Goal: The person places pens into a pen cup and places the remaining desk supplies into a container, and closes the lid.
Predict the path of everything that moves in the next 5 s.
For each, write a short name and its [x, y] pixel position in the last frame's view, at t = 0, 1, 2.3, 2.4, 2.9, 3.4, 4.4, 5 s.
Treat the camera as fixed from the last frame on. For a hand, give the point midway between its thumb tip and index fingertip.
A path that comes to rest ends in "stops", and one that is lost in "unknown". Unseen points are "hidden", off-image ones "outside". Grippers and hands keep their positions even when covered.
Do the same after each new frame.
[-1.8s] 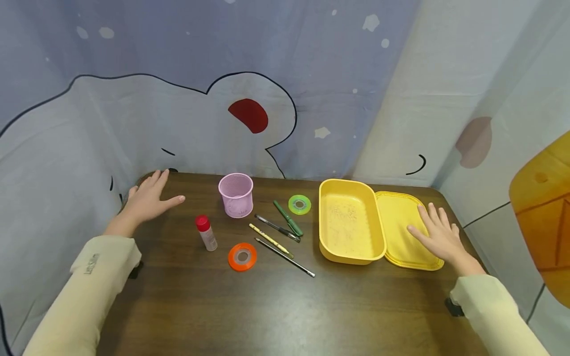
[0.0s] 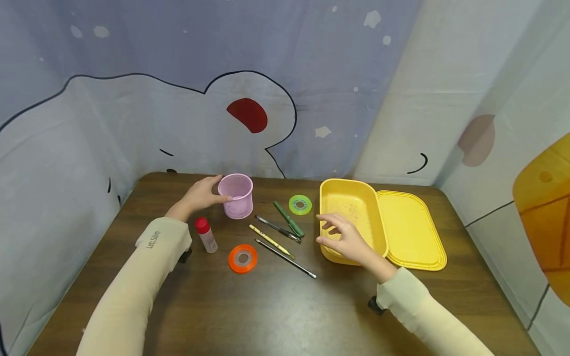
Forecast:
dark pencil with eraser: [286, 258] [286, 258] [286, 258] [286, 258] [286, 258] [287, 258] [276, 246] [284, 205]
right hand: [313, 228] [286, 262] [300, 270] [300, 270] [306, 272] [307, 272] [309, 260] [315, 221]

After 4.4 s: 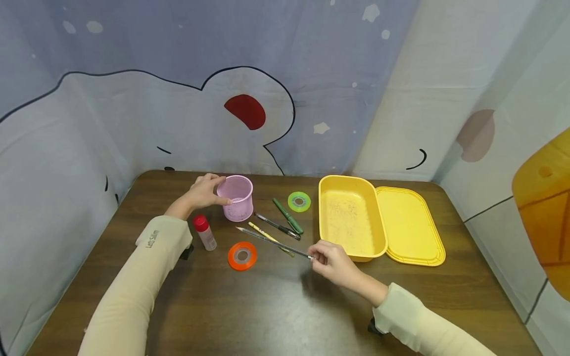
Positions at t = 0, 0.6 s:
dark pencil with eraser: [275, 243] [283, 202]
right hand: [308, 257] [315, 218]

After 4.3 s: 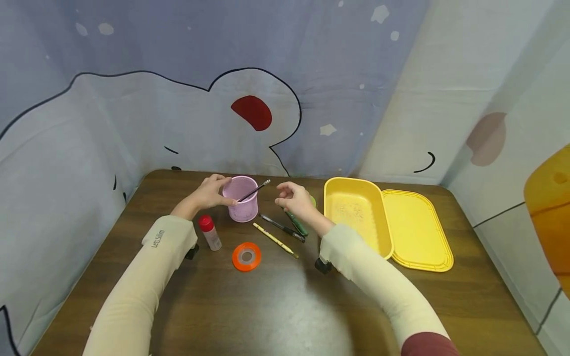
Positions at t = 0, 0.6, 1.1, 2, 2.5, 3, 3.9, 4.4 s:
yellow patterned pen: [276, 240] [276, 240] [276, 240] [276, 240] [275, 241] [273, 241] [270, 222] [271, 201]
right hand: [273, 194] [274, 220] [278, 237] [287, 251] [288, 252] [291, 251] [288, 236] [289, 212]

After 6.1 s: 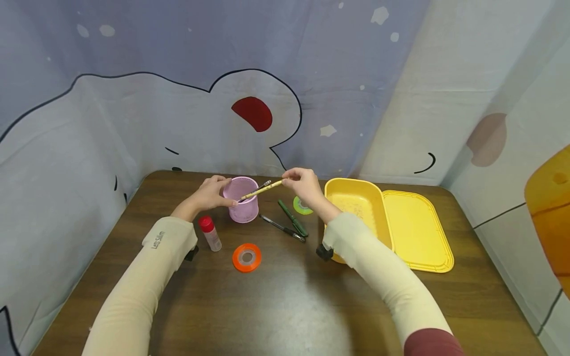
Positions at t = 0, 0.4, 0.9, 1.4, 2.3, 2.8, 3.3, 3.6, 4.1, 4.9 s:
yellow patterned pen: [265, 189] [260, 190] [254, 194] stops
right hand: [279, 180] [273, 177] [265, 182] [267, 189] [276, 214] [278, 222] [281, 229] [283, 234] [287, 239] [289, 240]

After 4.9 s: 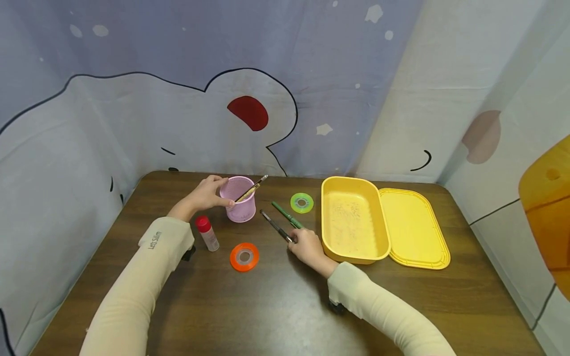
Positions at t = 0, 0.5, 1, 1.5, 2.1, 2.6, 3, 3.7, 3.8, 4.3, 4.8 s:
black and clear pen: [279, 228] [278, 229] [277, 229] [274, 223] [271, 203] [266, 194] [264, 194] [259, 190] [258, 190] [253, 191] [249, 193]
right hand: [287, 240] [288, 238] [289, 236] [289, 233] [287, 212] [284, 197] [278, 191] [269, 180] [268, 179] [264, 177] [257, 180]

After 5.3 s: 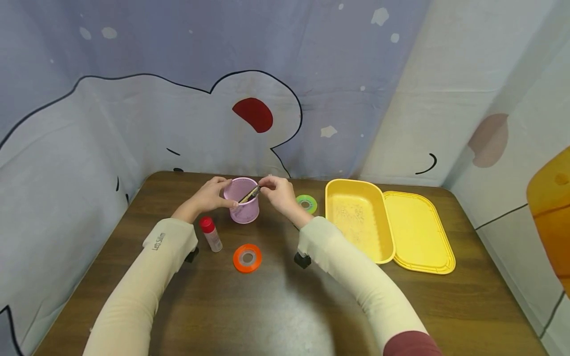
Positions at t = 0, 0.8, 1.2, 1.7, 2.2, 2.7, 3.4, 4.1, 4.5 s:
right hand: [258, 186] [269, 199] [275, 209] [285, 216] [289, 221] [293, 225] [294, 225] [288, 223] [287, 225]

